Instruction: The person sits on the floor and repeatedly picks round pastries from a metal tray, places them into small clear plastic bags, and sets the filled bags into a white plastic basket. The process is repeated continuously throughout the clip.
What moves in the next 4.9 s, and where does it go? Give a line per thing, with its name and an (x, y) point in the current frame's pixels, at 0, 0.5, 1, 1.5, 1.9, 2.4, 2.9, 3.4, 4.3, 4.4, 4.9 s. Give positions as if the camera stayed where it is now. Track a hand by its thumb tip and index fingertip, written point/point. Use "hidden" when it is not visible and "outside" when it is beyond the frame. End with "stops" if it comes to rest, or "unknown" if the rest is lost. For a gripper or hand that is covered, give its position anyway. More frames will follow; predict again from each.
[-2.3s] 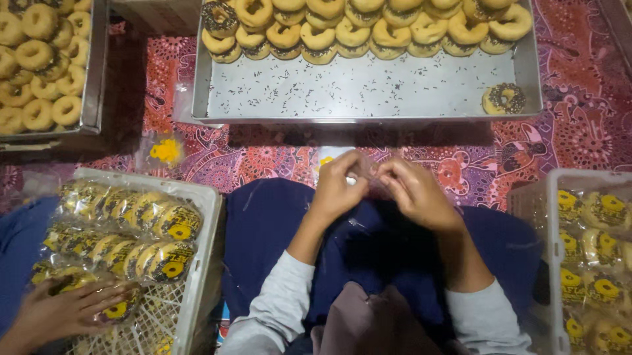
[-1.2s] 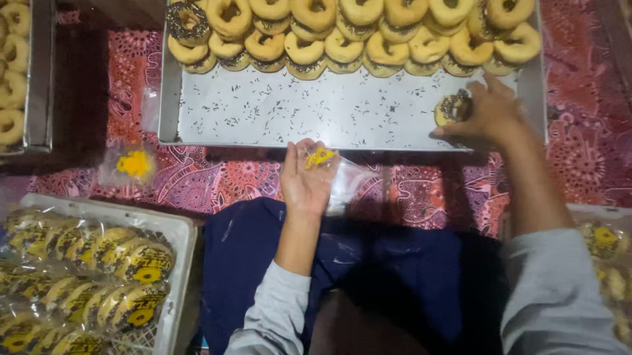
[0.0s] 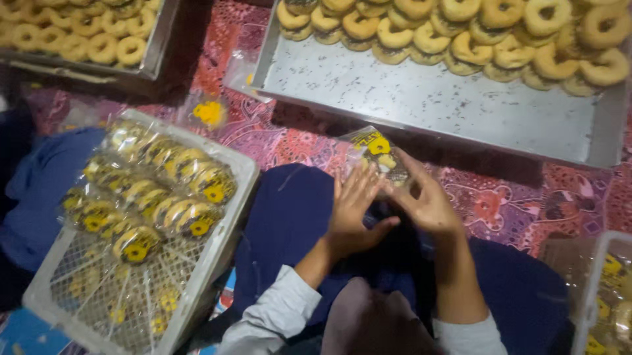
chocolate sprinkle donut: (389, 166) (305, 224) (326, 219) (320, 213) (309, 229) (309, 206) (428, 193) (425, 200) (417, 213) stops
clear plastic bag with yellow logo: (375, 154) (308, 216) (327, 213) (323, 209) (309, 224) (309, 204) (427, 192) (424, 198) (418, 211) stops
chocolate sprinkle donut: (421, 2) (421, 2) (421, 2) (421, 2) (421, 2) (421, 2) (421, 2) (421, 2) (421, 2) (421, 2) (418, 29)
clear plastic bag with yellow logo: hidden hidden hidden hidden hidden hidden (377, 178) (390, 165) (367, 75) (372, 46) (344, 76)
left hand: (394, 216)/(379, 175) (302, 200)/(309, 198) (318, 208)/(324, 200) (308, 206)/(316, 200) (288, 210)/(288, 202) (286, 216)/(289, 223) (383, 163)/(380, 158) (393, 167)/(392, 153) (364, 71)/(361, 63) (375, 58)/(384, 45) (325, 66)/(340, 63)
right hand: (390, 187)/(397, 154) (320, 216)/(319, 208) (335, 191)/(328, 167) (350, 188)/(348, 170) (322, 221)/(313, 207) (338, 211)/(341, 216) (442, 189)/(439, 184) (402, 157)/(399, 155) (376, 97)/(373, 87) (375, 76)/(370, 60) (406, 40)/(437, 6)

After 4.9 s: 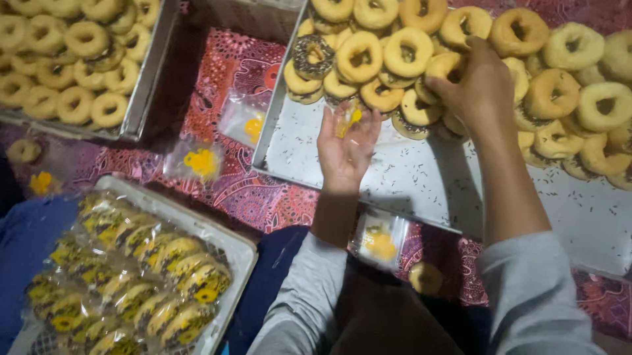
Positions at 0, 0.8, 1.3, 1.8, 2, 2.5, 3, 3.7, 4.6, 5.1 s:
chocolate sprinkle donut: (447, 74) (385, 313) (298, 346) (302, 346) (296, 339) (312, 312) (350, 266) hidden (439, 263) (439, 263)
clear plastic bag with yellow logo: (350, 123) (385, 286) (311, 307) (310, 312) (304, 307) (313, 293) (350, 259) hidden (440, 262) (440, 262)
clear plastic bag with yellow logo: (380, 240) (380, 240) (380, 240) (380, 240) (380, 240) (380, 240) (380, 240) (407, 241) (339, 152) (336, 134)
left hand: (326, 110)/(344, 107) outside/(377, 327) (292, 315)/(296, 307) (298, 311)/(301, 299) (280, 318)/(284, 307) (284, 293)/(293, 284) (338, 297)/(336, 297) (404, 232)/(404, 223) (324, 139)/(328, 136) (300, 124)/(326, 113)
right hand: (429, 84)/(474, 40) (400, 306)/(401, 275) (319, 322)/(317, 312) (305, 322)/(294, 308) (340, 283)/(337, 261) (323, 294)/(316, 286) (377, 277)/(376, 274) (420, 248)/(421, 231) unknown

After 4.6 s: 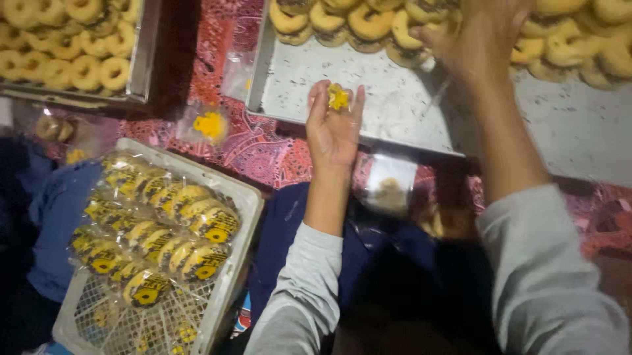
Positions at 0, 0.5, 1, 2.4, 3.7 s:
chocolate sprinkle donut: hidden (389, 116) (375, 160) (321, 271) (346, 291)
clear plastic bag with yellow logo: (338, 106) (336, 92) (371, 153) (324, 258) (345, 280)
left hand: (322, 93)/(326, 91) (299, 84)/(324, 69) (395, 212)/(369, 172) (292, 252)/(303, 241) (328, 283)/(325, 279)

